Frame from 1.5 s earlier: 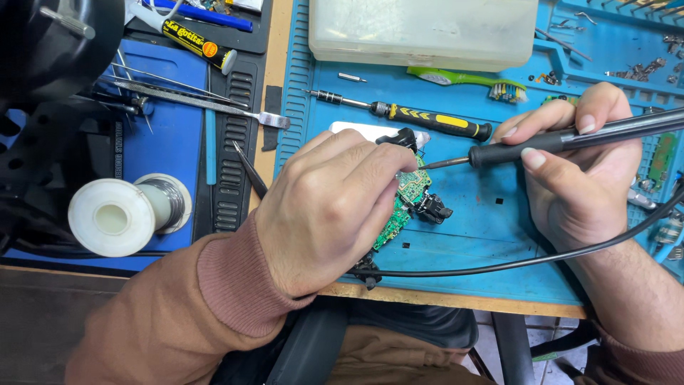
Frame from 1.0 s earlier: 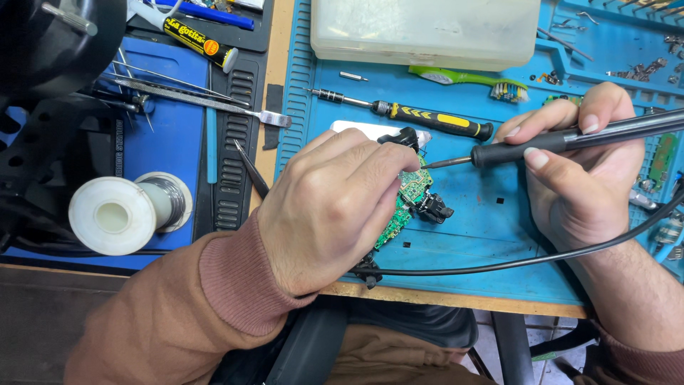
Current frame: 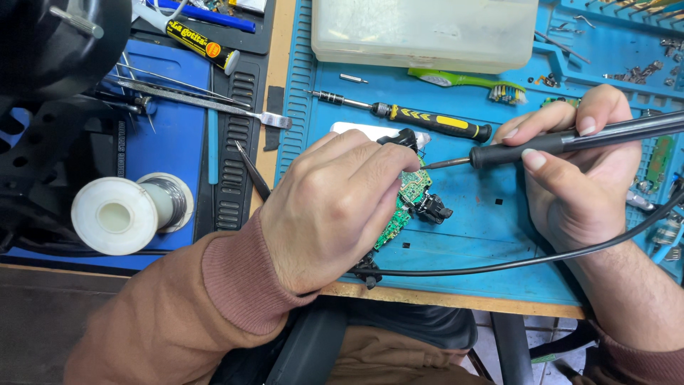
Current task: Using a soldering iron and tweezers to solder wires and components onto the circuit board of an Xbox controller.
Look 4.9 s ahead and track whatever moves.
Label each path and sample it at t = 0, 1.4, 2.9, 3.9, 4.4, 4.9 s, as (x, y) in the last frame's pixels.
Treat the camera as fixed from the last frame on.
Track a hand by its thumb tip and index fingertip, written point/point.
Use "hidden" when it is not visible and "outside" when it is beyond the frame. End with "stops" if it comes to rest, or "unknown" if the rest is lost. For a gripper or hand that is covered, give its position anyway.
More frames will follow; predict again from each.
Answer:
black soldering iron: (561, 142) (560, 142) (575, 127) (576, 126) (565, 124) (559, 130)
left hand: (389, 168)/(407, 174) (389, 169)/(408, 173) (407, 174)/(421, 183) (407, 172)/(420, 184) (396, 163)/(411, 176) (393, 163)/(407, 176)
right hand: (529, 155)/(583, 132) (527, 154)/(581, 131) (548, 116)/(594, 105) (549, 115)/(596, 105) (541, 126)/(587, 72) (527, 141)/(586, 109)

